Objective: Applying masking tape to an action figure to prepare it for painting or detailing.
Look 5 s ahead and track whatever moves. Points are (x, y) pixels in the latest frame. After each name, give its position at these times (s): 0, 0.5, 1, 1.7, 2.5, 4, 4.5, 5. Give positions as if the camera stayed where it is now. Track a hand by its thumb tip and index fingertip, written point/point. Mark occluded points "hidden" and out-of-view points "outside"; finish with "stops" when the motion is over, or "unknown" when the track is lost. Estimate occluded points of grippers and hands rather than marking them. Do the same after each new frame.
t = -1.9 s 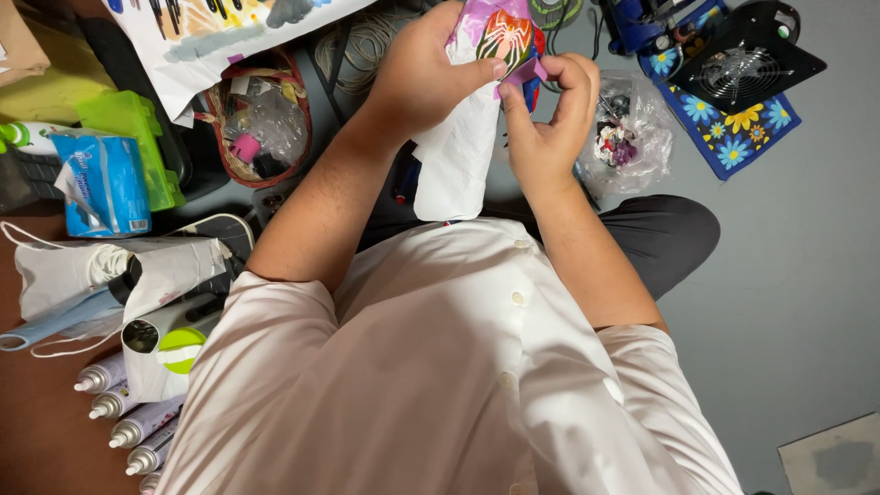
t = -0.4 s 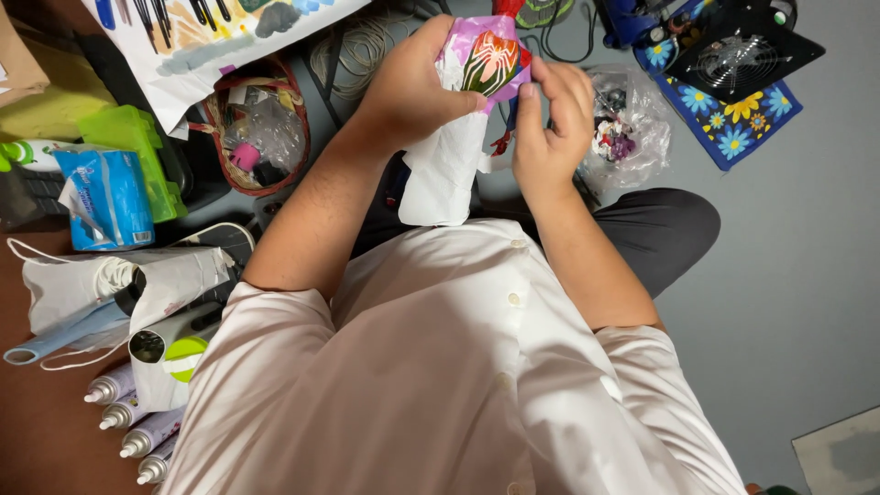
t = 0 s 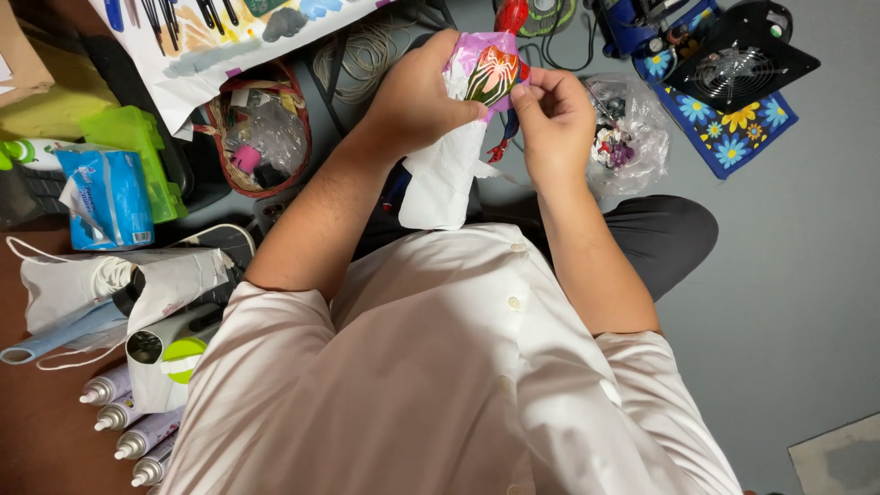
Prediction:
Spider-Man action figure wrapped in white tissue and purple tape: (470, 102) (472, 103) (472, 103) (469, 98) (457, 107) hidden outside outside
left hand: (484, 113)/(468, 73) (485, 116)/(472, 71) (487, 115)/(471, 74) (480, 86)/(467, 72) (457, 92)/(451, 41) unknown
right hand: (519, 89)/(525, 76) (504, 104)/(523, 75) (512, 94)/(529, 69) (478, 111)/(488, 91) (487, 113)/(485, 104) (543, 103)/(550, 87) (527, 115)/(530, 103) (531, 116)/(532, 104)

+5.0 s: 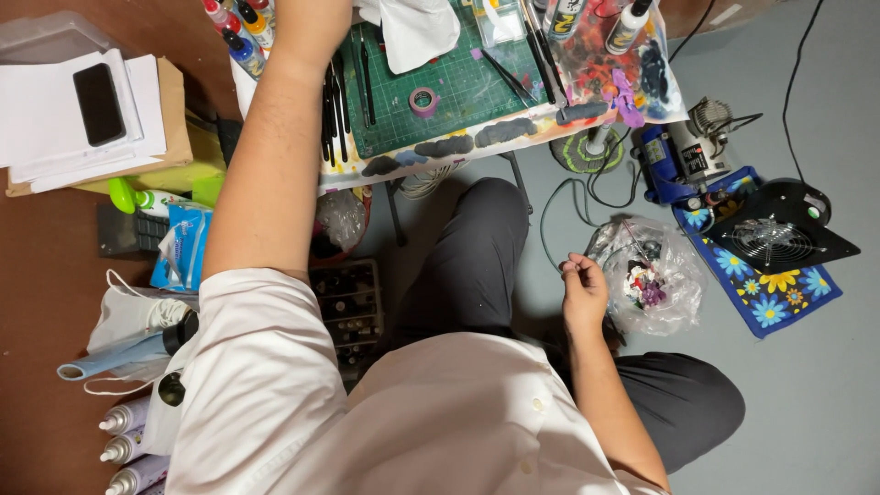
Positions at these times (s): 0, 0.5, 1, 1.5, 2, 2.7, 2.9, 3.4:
roll of purple masking tape: (424, 100) (424, 100) (424, 100) (424, 100) (480, 162) (495, 238) (508, 261) hidden
left hand: (243, 8)/outside (258, 30)/(228, 4) unknown
right hand: (569, 266)/(572, 257) (568, 267)/(570, 257) (568, 269)/(570, 260) (571, 268)/(571, 261) (547, 238)/(556, 222) (564, 268)/(565, 274) (570, 270)/(577, 267) (523, 287)/(526, 285)

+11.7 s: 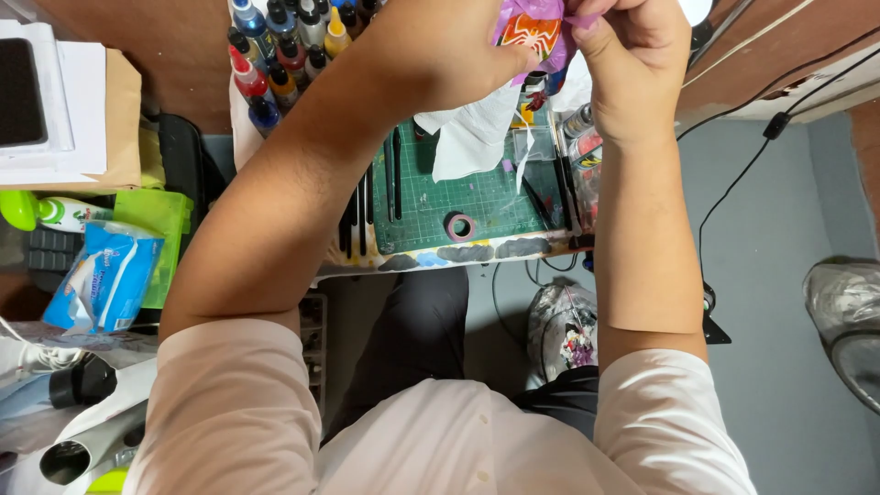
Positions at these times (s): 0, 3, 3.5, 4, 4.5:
right hand: (580, 8)/(586, 24) outside/(576, 0) outside/(564, 42) (608, 0)/(595, 7) (572, 21)/(565, 11)

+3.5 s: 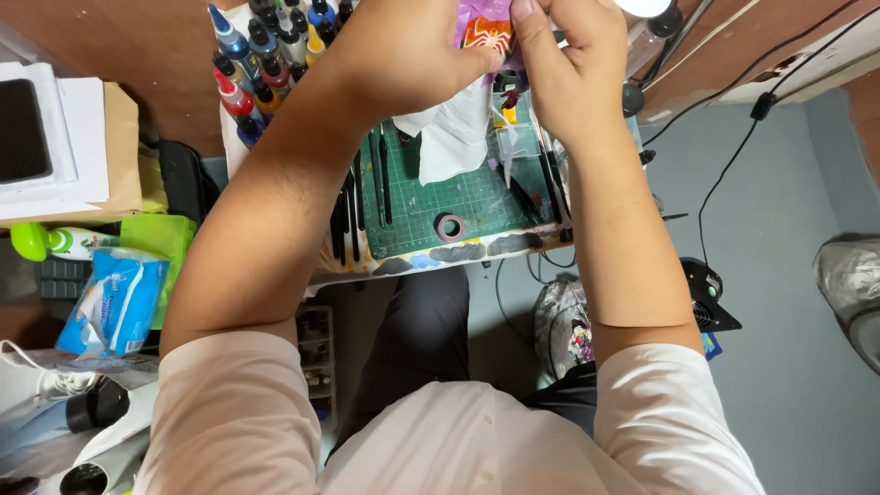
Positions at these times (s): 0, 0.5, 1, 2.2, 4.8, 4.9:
Spider-Man action figure wrapped in white tissue and purple tape: (476, 66) (477, 67) (477, 65) (475, 64) (474, 114) (474, 114)
left hand: (492, 57)/outside (491, 51)/outside (490, 48)/outside (488, 45)/outside (449, 121)/(446, 113) (454, 217)/(455, 219)
right hand: outside/(526, 40) outside/(552, 4) (530, 19)/(523, 10) (504, 50)/(521, 6) (538, 159)/(538, 142) (525, 201)/(517, 188)

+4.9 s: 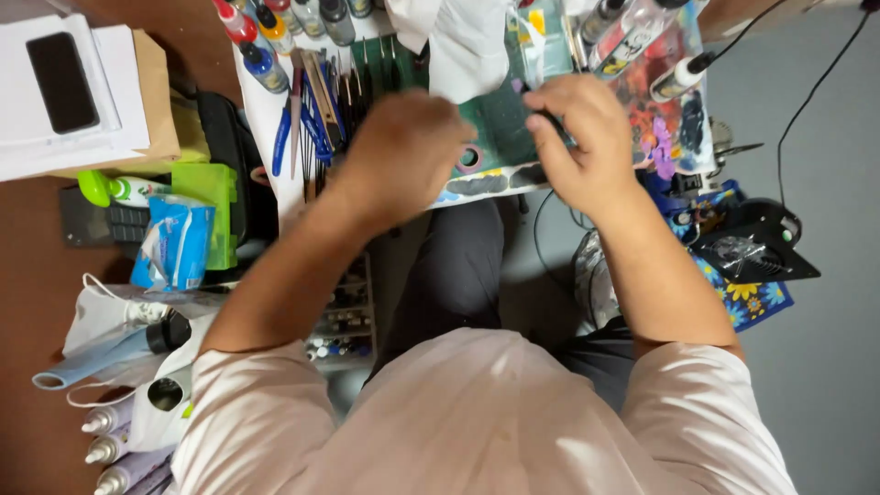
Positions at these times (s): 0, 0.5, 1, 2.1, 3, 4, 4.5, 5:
roll of purple masking tape: (469, 158) (507, 193) (528, 258) (513, 239) hidden (507, 140) stops
left hand: (462, 142)/(465, 145) (509, 205)/(501, 196) (545, 265)/(526, 263) (526, 245)/(505, 252) (524, 176)/(533, 163) outside outside outside
right hand: (536, 116)/(530, 103) (510, 201)/(518, 176) (566, 267)/(567, 273) (538, 341)/(540, 344) (572, 200)/(569, 195) unknown

